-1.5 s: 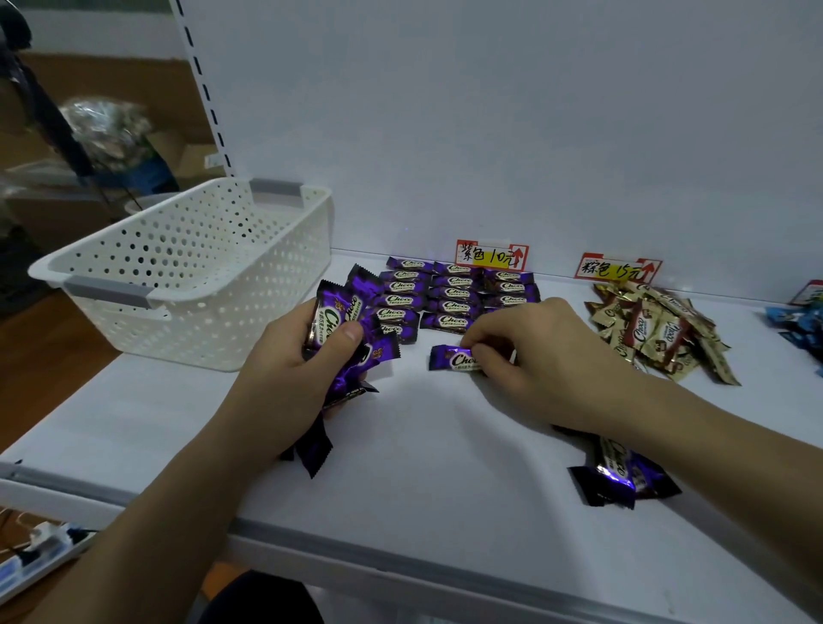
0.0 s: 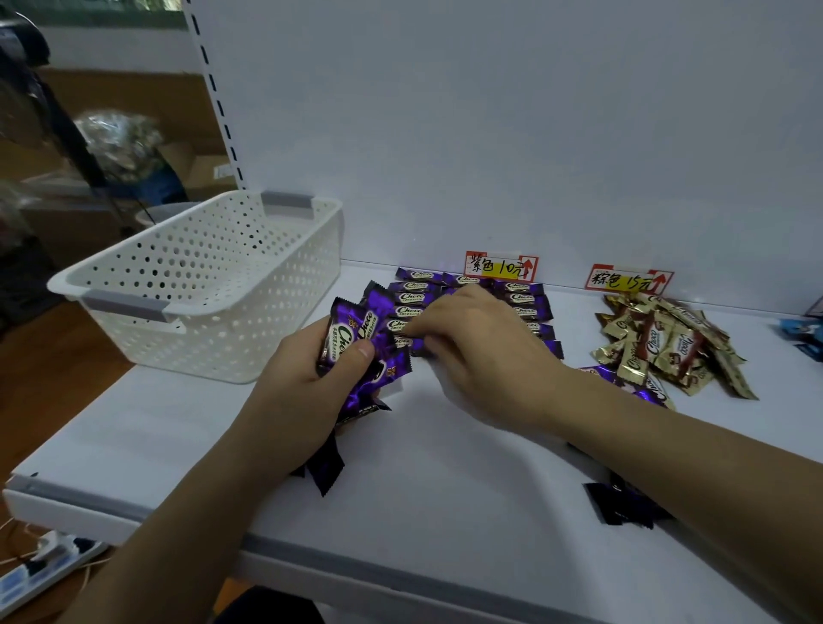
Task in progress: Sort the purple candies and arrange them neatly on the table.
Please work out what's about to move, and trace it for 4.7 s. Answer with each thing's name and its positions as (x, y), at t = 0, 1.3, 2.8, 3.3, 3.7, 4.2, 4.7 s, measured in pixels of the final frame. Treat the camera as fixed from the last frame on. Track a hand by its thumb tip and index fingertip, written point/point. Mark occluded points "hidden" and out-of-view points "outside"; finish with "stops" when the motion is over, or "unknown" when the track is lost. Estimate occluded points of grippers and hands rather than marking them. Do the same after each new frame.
handful of purple candies: (356, 360) (415, 370) (319, 359) (317, 368) (313, 369) (309, 367) (323, 374)
purple Choco candy: (431, 345) (456, 348) stops
purple Choco candy: hidden hidden (438, 384) (423, 395) (413, 374) (386, 371) (399, 365)
left hand: (366, 337)/(379, 357) (421, 343)/(411, 378) (331, 327)/(340, 360) (329, 339)/(341, 377) (325, 340)/(335, 381) (322, 337)/(332, 372) (336, 358)/(350, 330)
right hand: (427, 333)/(405, 326) (547, 391)/(546, 376) (461, 377)/(444, 367) (432, 392)/(416, 367) (411, 365)/(401, 352) (400, 373)/(382, 372) (389, 327)/(379, 325)

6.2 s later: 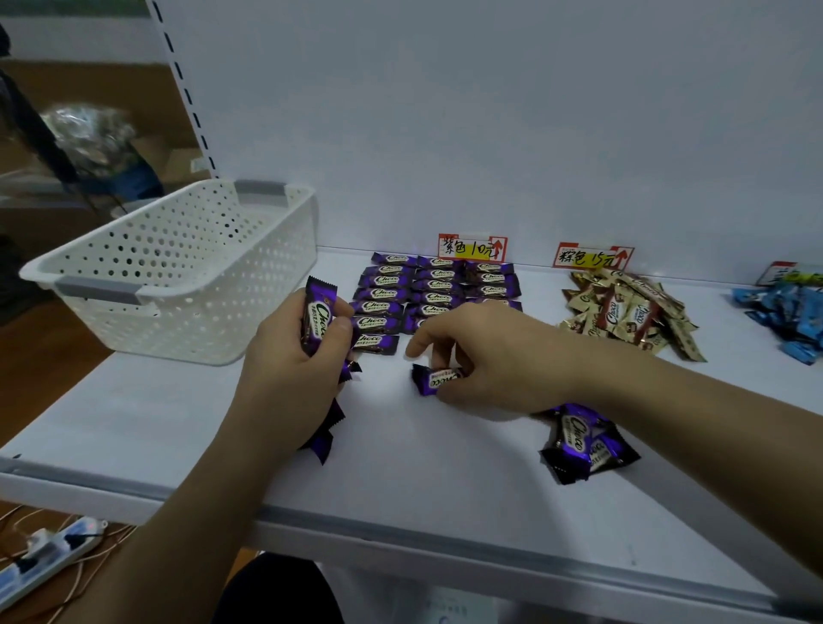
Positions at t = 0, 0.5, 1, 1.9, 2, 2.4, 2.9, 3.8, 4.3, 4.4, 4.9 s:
handful of purple candies: (324, 341) (327, 338) (332, 345) (350, 371) (352, 370) (354, 369) (353, 373) (348, 363) (300, 330) (289, 332) (267, 361)
purple Choco candy: (440, 378) (434, 360) (429, 347) stops
purple Choco candy: hidden hidden hidden (439, 330) (471, 343) (548, 343) (500, 365) (494, 352) stops
purple Choco candy: hidden hidden hidden hidden hidden hidden hidden hidden (336, 372) (343, 366) (389, 396)
left hand: (339, 313)/(350, 317) (342, 316)/(351, 327) (331, 302)/(353, 327) (386, 322)/(390, 361) (375, 329)/(390, 363) (376, 339)/(395, 363) (367, 347)/(393, 363) (356, 333)/(383, 347) (269, 274)/(284, 269) (261, 280)/(278, 277) (301, 330)/(307, 333)
right hand: (436, 385)/(407, 358) (426, 367)/(459, 357) (440, 347)/(438, 351) (452, 310)/(434, 300) (480, 325)/(460, 322) (530, 323)/(516, 312) (534, 346)/(529, 345) (490, 345)/(493, 339) (347, 377)/(359, 347) (366, 363)/(369, 341) (394, 379)/(407, 377)

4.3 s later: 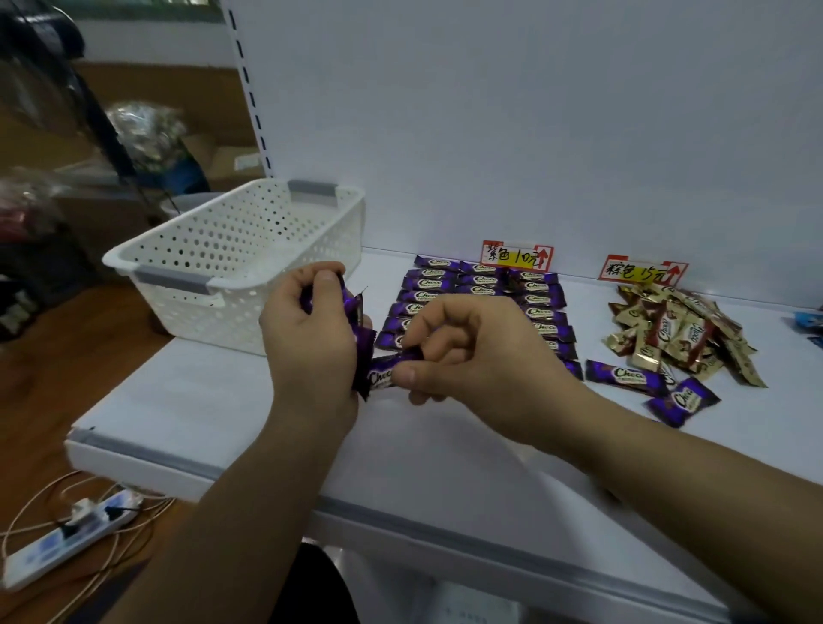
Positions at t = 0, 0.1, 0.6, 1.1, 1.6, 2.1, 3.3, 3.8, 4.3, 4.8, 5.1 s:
handful of purple candies: (352, 328) (342, 330) (321, 357) (322, 358) (322, 369) (346, 357) (377, 371) (377, 372) (377, 379) (380, 380) (381, 363)
purple Choco candy: (390, 372) (402, 366) (441, 394) (433, 385) (404, 359) hidden (408, 362) stops
purple Choco candy: hidden hidden hidden hidden hidden (371, 364) (489, 398) (478, 394) (478, 386) (468, 371) (475, 373)
left hand: (327, 273)/(342, 269) (319, 277)/(336, 276) (354, 328)/(360, 331) (351, 331)/(362, 334) (317, 318)/(342, 324) (336, 308)/(349, 303) (381, 308)/(385, 310) (385, 305)/(394, 313) (370, 307)/(392, 324) (383, 345)/(389, 338) (430, 334)/(426, 333)
right hand: (401, 377)/(412, 349) (419, 365)/(422, 344) (441, 382)/(454, 382) (443, 360)/(435, 366) (409, 364)/(403, 360) (369, 343)/(376, 323) (515, 368)/(505, 357) (495, 370)/(486, 378) (480, 388)/(479, 389) (467, 373)/(466, 369) (467, 339)/(466, 322)

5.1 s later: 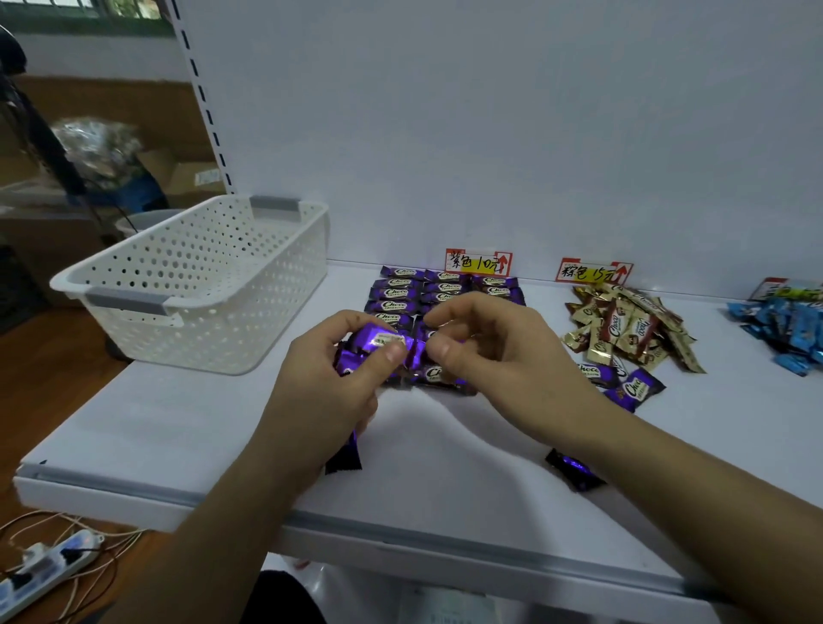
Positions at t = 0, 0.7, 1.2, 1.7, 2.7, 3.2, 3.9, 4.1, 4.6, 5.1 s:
handful of purple candies: (348, 373) (400, 390) (390, 387) (381, 390) (289, 361) (293, 362) (320, 376) (310, 440) (319, 436) (325, 437)
purple Choco candy: (387, 342) (530, 374) (520, 394) (512, 385) stops
purple Choco candy: hidden hidden hidden hidden (378, 403) (356, 398) (372, 395) stops
purple Choco candy: hidden hidden hidden hidden hidden hidden (397, 366) (426, 408) (439, 414) (433, 398)
left hand: (395, 342)/(391, 341) (396, 303)/(428, 310) (384, 306)/(407, 344) (352, 300)/(380, 323) (285, 309)/(310, 318) (291, 341)/(323, 323) (366, 343)/(377, 375) (318, 311)/(357, 334) (321, 329)/(352, 345) (322, 324)/(353, 345)
right hand: (431, 345)/(428, 328) (520, 385)/(523, 363) (521, 406)/(518, 387) (506, 382)/(499, 372) (384, 397)/(394, 390) (381, 411)/(361, 403) (408, 369)/(397, 342) (449, 403)/(434, 396) (483, 437)/(442, 416) (478, 441)/(436, 411)

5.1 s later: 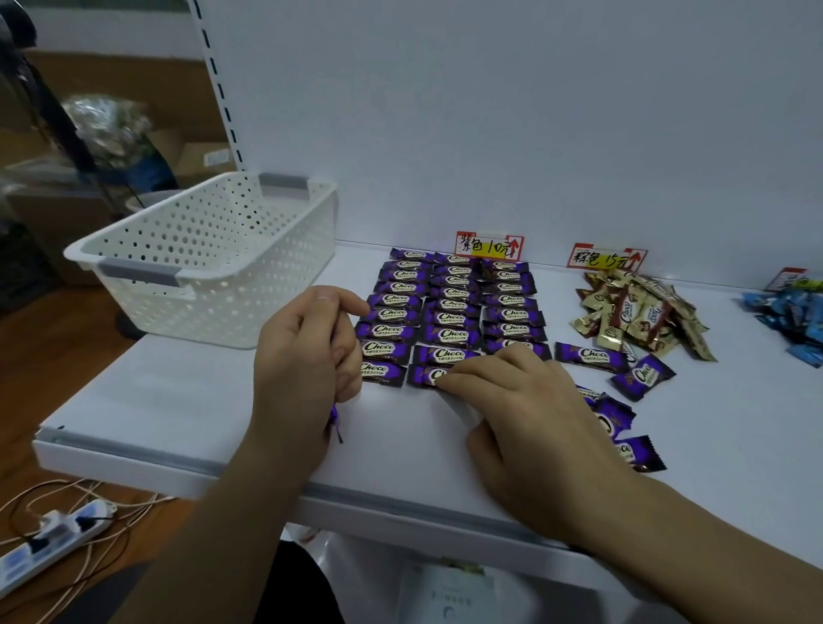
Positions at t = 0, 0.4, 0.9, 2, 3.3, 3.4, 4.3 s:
purple Choco candy: hidden (358, 365) (493, 341) (526, 397) (532, 386) stops
small bunch of purple candies: (622, 431) (622, 431) (622, 431) (622, 431) (706, 445) (707, 446) (757, 407)
left hand: (333, 300)/(364, 322) (343, 296)/(354, 298) (385, 287)/(399, 307) (419, 358)/(422, 384) (671, 468)/(656, 408) (656, 459)/(650, 404) (689, 394)/(658, 365)
right hand: (486, 420)/(444, 390) (453, 377)/(442, 354) (536, 341)/(527, 320) (531, 403)/(516, 398) (645, 384)/(605, 373) (680, 403)/(619, 385) (748, 363)/(750, 354)

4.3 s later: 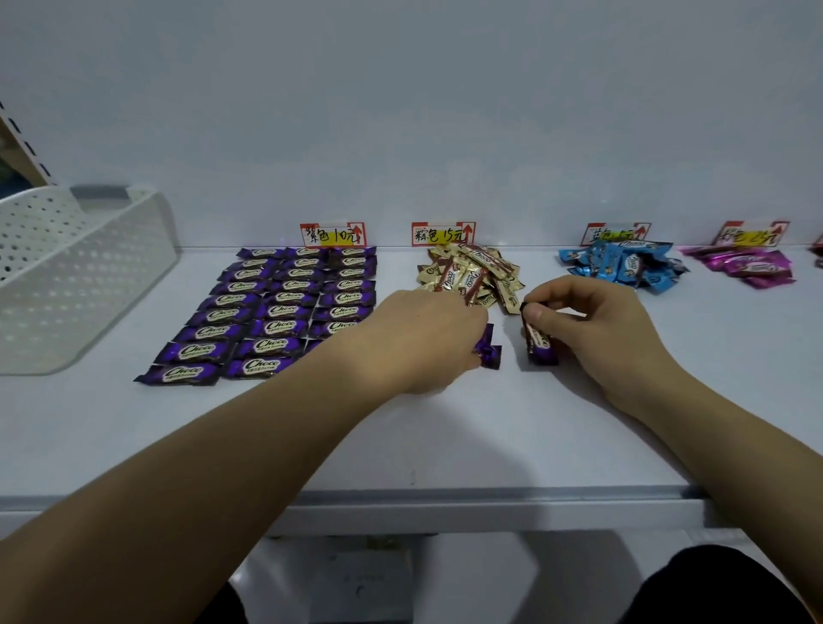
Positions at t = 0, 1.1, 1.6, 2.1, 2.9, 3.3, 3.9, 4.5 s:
small bunch of purple candies: (486, 347) outside outside outside outside outside (105, 389) (80, 381)
purple Choco candy: (538, 337) (160, 428) (104, 426) (91, 409) (65, 412) stops
purple Choco candy: hidden hidden hidden hidden (231, 382) (254, 415) (247, 396) (232, 393)
left hand: (480, 346)/(462, 325) (29, 339)/(19, 363) (27, 351)/(30, 360) outside (39, 332)/(47, 314) (118, 356)/(122, 358) (172, 400)/(164, 390) (169, 378)/(169, 362)
right hand: (525, 311)/(525, 303) (186, 372)/(156, 375) (159, 428)/(172, 426) (151, 403)/(156, 408) (246, 380)/(233, 354) (264, 420)/(257, 409) (254, 397)/(250, 402) (235, 381)/(234, 366)

